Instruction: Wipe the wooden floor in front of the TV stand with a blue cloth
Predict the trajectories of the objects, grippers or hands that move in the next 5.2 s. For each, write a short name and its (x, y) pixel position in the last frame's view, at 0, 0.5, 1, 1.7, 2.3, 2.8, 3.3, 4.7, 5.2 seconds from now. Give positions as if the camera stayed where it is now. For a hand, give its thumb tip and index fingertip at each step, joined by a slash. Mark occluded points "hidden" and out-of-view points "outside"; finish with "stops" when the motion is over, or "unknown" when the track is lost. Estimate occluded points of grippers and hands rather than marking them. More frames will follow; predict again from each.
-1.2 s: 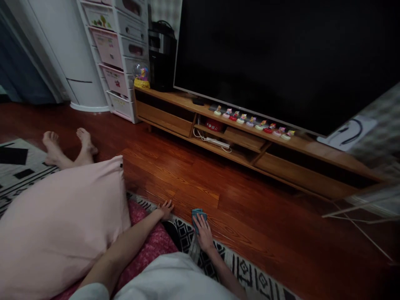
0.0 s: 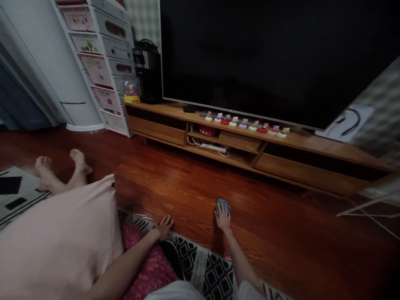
blue cloth: (223, 208) (198, 222) (212, 192) (202, 182) (200, 224) (225, 223) (238, 226) (219, 220) (212, 237)
left hand: (169, 239)/(173, 221) (174, 230)/(177, 220) (176, 233)/(182, 217) (176, 234)/(183, 218) (175, 231)/(182, 217) (172, 233)/(179, 217) (174, 233)/(177, 223) stops
right hand: (216, 211)/(217, 204) (193, 233)/(192, 220) (206, 191)/(208, 186) (196, 185)/(196, 180) (199, 235)/(195, 223) (218, 230)/(218, 220) (228, 230)/(229, 220) (211, 227)/(212, 218) (205, 248)/(205, 233)

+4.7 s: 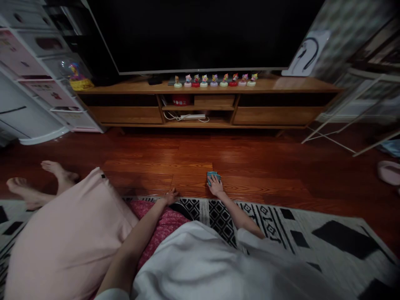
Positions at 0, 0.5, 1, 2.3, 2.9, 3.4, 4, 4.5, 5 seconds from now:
blue cloth: (214, 178) (211, 191) (205, 185) (197, 179) (200, 186) (202, 192) (199, 183) (216, 174) (218, 193)
right hand: (209, 184)/(208, 178) (208, 201)/(205, 191) (201, 194)/(199, 185) (192, 187)/(191, 178) (194, 195)/(193, 186) (198, 204)/(195, 195) (195, 192)/(192, 184) (210, 181)/(210, 174) (213, 200)/(211, 192)

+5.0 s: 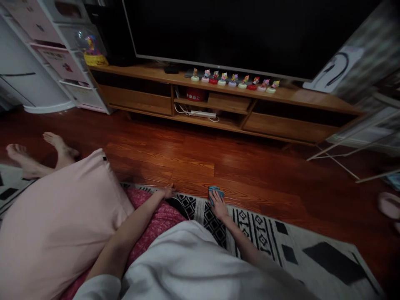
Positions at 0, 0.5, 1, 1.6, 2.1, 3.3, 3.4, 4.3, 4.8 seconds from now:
blue cloth: (216, 194) (214, 179) (221, 180) (187, 178) (205, 163) (203, 184) (204, 181) (207, 180) (222, 189)
left hand: (176, 196)/(176, 191) (176, 196)/(176, 191) (175, 196)/(177, 191) (177, 194)/(179, 184) (178, 195)/(180, 184) (176, 195)/(178, 184) (176, 196)/(178, 185) (175, 193)/(180, 183) (184, 193)/(191, 186)
right hand: (210, 201)/(209, 192) (206, 184)/(207, 177) (214, 185)/(215, 178) (185, 187)/(181, 179) (197, 166)/(200, 160) (198, 190)/(196, 183) (200, 188)/(198, 182) (202, 187)/(201, 179) (213, 193)/(215, 185)

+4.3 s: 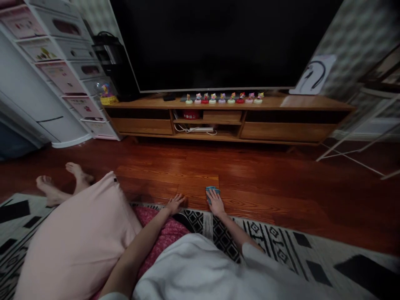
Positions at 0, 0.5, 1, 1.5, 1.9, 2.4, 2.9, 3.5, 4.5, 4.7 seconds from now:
blue cloth: (212, 193) (229, 201) (235, 193) (220, 199) (224, 193) (228, 190) (223, 206) (222, 196) (218, 205) (219, 200)
left hand: (182, 210)/(186, 198) (190, 208)/(197, 200) (189, 208)/(194, 199) (192, 210)/(197, 200) (190, 208)/(195, 199) (189, 208)/(196, 200) (189, 208)/(196, 201) (188, 208)/(196, 201) (186, 210)/(194, 201) (186, 211)/(193, 200)
right hand: (208, 200)/(207, 192) (220, 206)/(221, 198) (226, 196)/(229, 188) (212, 205)/(214, 196) (217, 198)/(217, 191) (219, 194)/(221, 187) (216, 215)/(216, 205) (215, 203)/(215, 194) (212, 214)/(211, 204) (213, 209)/(212, 199)

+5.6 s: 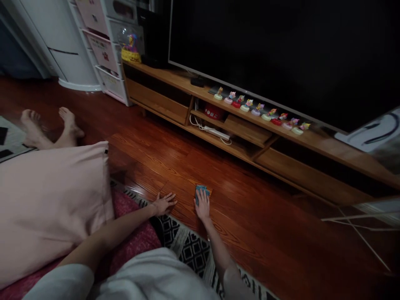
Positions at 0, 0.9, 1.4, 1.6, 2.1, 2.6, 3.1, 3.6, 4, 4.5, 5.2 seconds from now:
blue cloth: (202, 193) (209, 173) (188, 195) (205, 187) (197, 209) (212, 199) (206, 204) (201, 216) (205, 200) (203, 207) (196, 199)
left hand: (169, 211)/(178, 203) (171, 214)/(179, 203) (170, 214)/(179, 204) (169, 214)/(179, 203) (168, 213)/(179, 202) (166, 212)/(174, 203) (164, 210)/(172, 202) (164, 210)/(171, 201) (164, 210)/(169, 202) (163, 207)/(170, 198) (165, 208)/(171, 196)
right hand: (195, 199)/(196, 190) (202, 174)/(205, 168) (183, 202)/(182, 192) (199, 192)/(200, 184) (190, 215)/(192, 204) (203, 202)/(207, 194) (198, 207)/(200, 198) (191, 222)/(194, 210) (196, 205)/(200, 196) (192, 211)/(197, 201) (186, 204)/(190, 195)

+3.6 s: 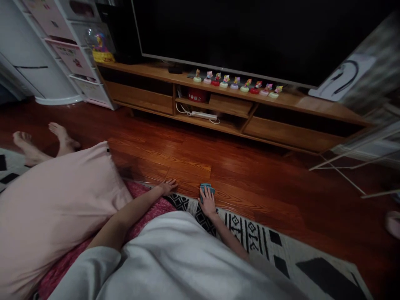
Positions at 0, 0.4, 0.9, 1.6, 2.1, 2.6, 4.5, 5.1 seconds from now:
blue cloth: (207, 191) (208, 178) (206, 183) (199, 178) (194, 194) (194, 178) (237, 182) (223, 161)
left hand: (173, 194)/(177, 186) (173, 194)/(176, 187) (172, 192)/(176, 183) (173, 191)/(177, 181) (174, 191)/(177, 182) (173, 190)/(175, 181) (185, 193)/(192, 183) (183, 194)/(192, 181)
right hand: (199, 198)/(200, 188) (200, 184)/(202, 175) (198, 189)/(200, 180) (191, 185)/(193, 176) (187, 203)/(187, 192) (187, 185)/(188, 177) (231, 187)/(232, 180) (216, 165)/(219, 159)

